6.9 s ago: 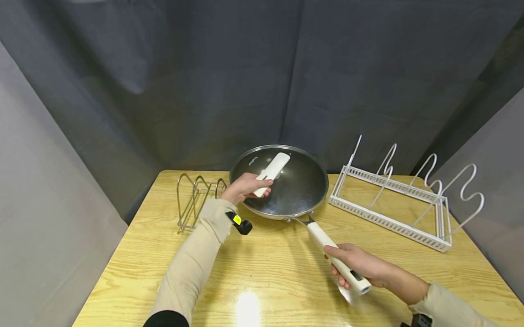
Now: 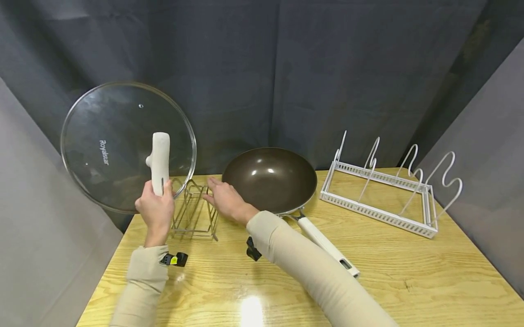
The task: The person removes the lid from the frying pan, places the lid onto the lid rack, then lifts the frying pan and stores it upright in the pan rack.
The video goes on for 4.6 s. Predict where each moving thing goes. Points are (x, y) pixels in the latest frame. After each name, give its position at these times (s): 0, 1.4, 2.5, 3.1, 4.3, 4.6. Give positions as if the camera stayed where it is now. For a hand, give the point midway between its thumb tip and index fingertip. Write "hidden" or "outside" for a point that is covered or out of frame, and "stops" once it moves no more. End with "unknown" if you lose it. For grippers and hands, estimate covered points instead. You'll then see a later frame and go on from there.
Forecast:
glass lid with white handle: (129, 147) (147, 174) (148, 177) stops
left hand: (176, 180) (186, 202) (187, 203) (188, 203) (182, 195) (182, 181)
right hand: (214, 186) (214, 186) (214, 186) (214, 186) (218, 182) (232, 173)

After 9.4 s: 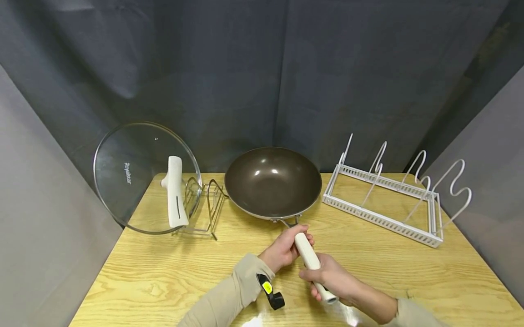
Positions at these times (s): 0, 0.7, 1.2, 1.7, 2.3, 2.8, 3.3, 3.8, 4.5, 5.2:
white frying pan with dark interior: (273, 183) (273, 172) (272, 164) (267, 156) (265, 145) (265, 136) (283, 121) (301, 115) (333, 105) (391, 112)
left hand: (314, 227) (317, 223) (317, 216) (310, 210) (310, 210) (315, 208) (322, 212) (328, 216) (342, 219) (360, 226)
right hand: (307, 268) (309, 265) (311, 265) (310, 265) (307, 264) (307, 257) (305, 256) (306, 260) (313, 259) (327, 261)

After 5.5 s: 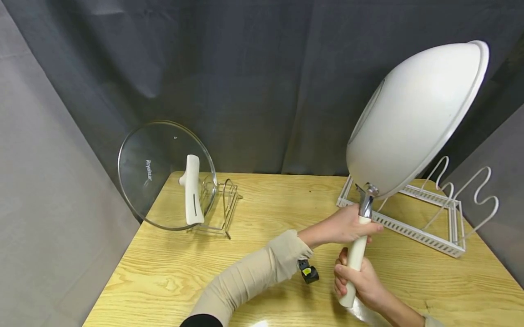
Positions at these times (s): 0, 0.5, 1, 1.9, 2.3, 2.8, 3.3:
white frying pan with dark interior: (414, 120) (420, 129) (416, 137) (400, 159) (397, 158) (392, 157) (388, 156)
left hand: (380, 228) (385, 226) (391, 227) (390, 233) (390, 231) stops
right hand: (345, 264) (350, 265) (356, 266) (362, 264) (363, 260) stops

